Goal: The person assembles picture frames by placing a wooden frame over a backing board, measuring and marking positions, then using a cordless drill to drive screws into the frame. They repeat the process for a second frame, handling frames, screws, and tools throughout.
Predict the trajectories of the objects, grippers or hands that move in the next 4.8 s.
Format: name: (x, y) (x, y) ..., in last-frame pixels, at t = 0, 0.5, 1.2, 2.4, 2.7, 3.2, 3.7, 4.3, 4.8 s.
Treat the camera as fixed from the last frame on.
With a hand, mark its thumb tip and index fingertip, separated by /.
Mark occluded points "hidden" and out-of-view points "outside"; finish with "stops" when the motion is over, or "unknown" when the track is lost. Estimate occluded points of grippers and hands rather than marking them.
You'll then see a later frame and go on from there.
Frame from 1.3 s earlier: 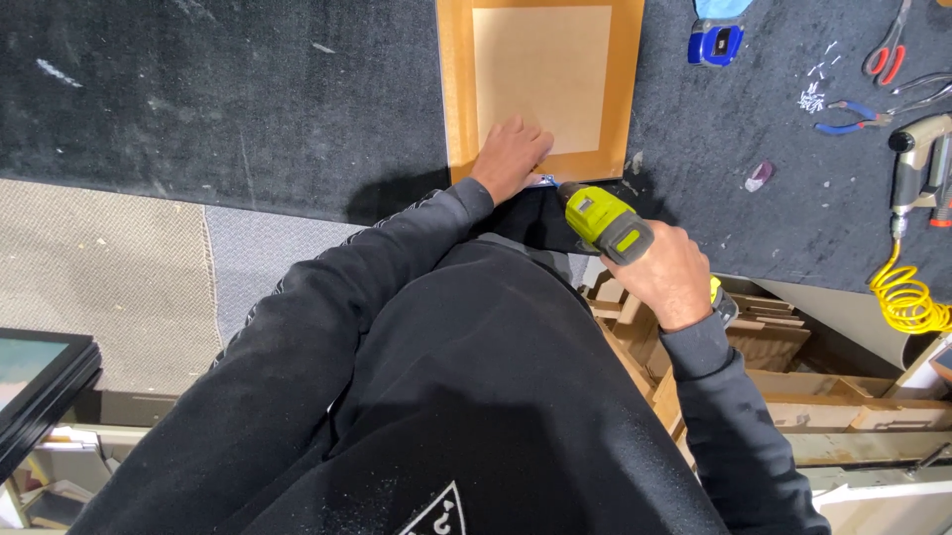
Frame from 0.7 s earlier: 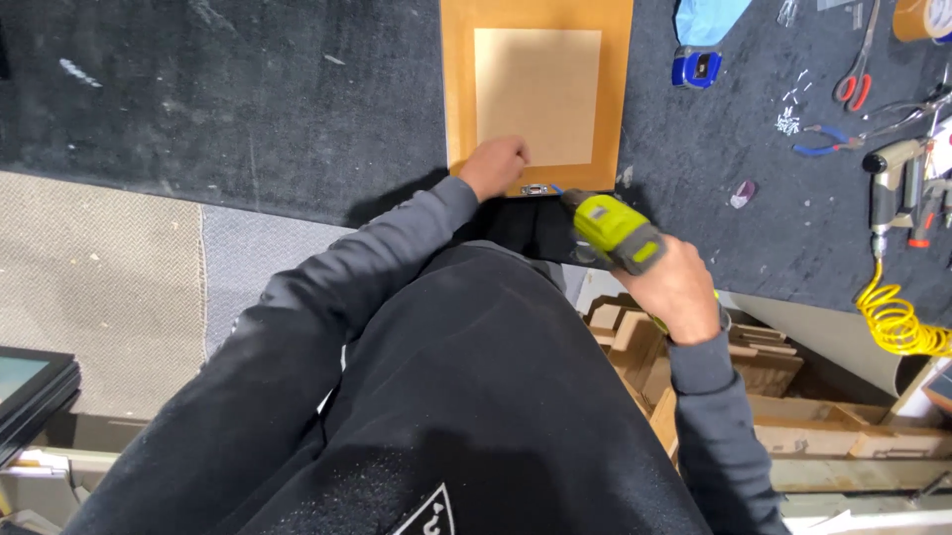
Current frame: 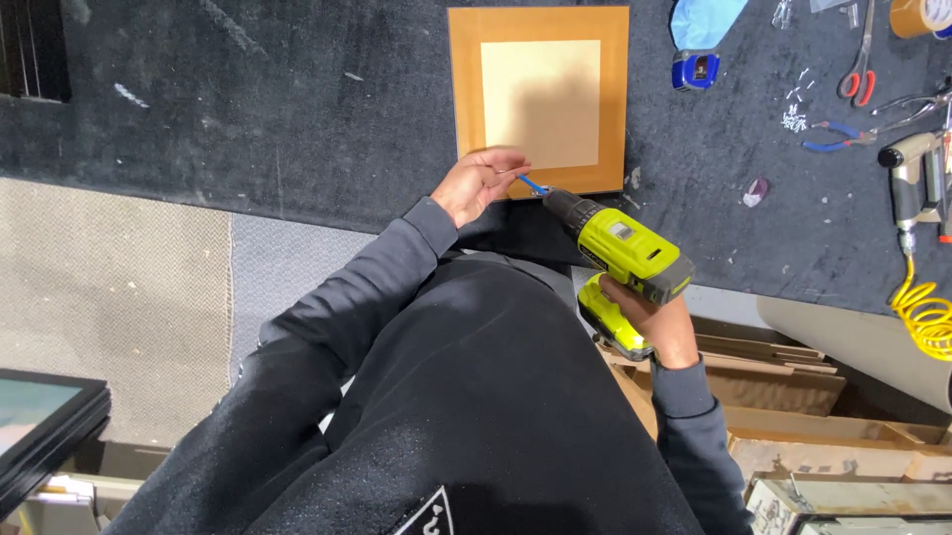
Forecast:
lime green cordless drill: (625, 256) (634, 261) (644, 256) (643, 216) (611, 216) (601, 213) (583, 212) stops
small screw: hidden (513, 169) (508, 174) (542, 174) (542, 195) (543, 198) (534, 187) stops
left hand: (503, 177)/(524, 154) (520, 182)/(513, 166) (519, 182)/(532, 171) (535, 182)/(551, 172) (515, 187)/(545, 188) (514, 186)/(544, 194) (513, 182)/(537, 185) (503, 158)/(510, 163) (518, 153)/(513, 160)
right hand: (592, 276)/(602, 282) (599, 276)/(608, 296) (608, 279)/(612, 278) (603, 240)/(631, 236) (590, 238)/(624, 234) (589, 232)/(618, 231) (575, 235)/(603, 231) (593, 232)/(609, 232) (598, 231)/(607, 226)

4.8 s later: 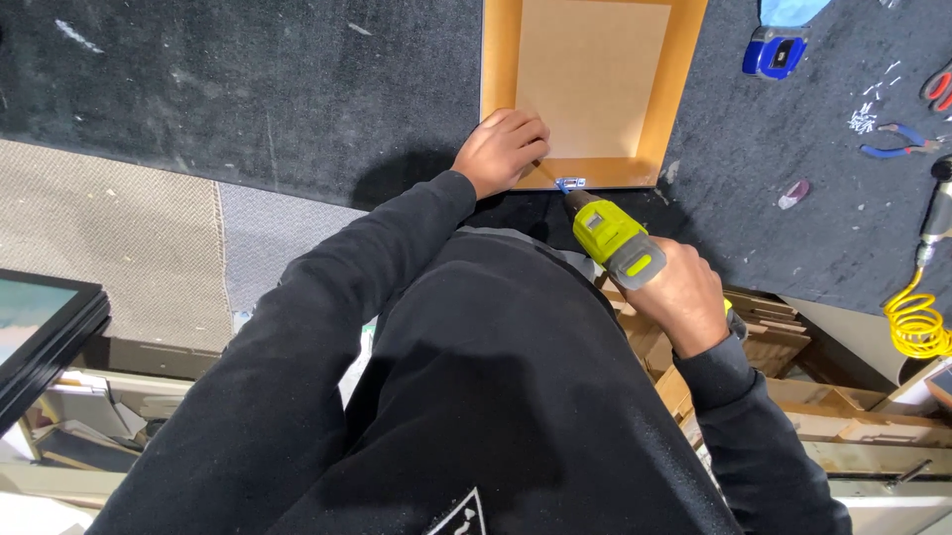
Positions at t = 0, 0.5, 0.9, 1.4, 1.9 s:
lime green cordless drill: (616, 244) (614, 244) (746, 262) (850, 252) (831, 232)
left hand: (546, 146)/(539, 153) (544, 144)/(540, 153) (536, 156)/(542, 157) (570, 180)/(575, 177) (549, 245)/(566, 222)
right hand: (622, 271)/(633, 260) (621, 269)/(631, 255) (710, 280)/(726, 254) (849, 212)/(856, 212) (771, 224)/(803, 207)

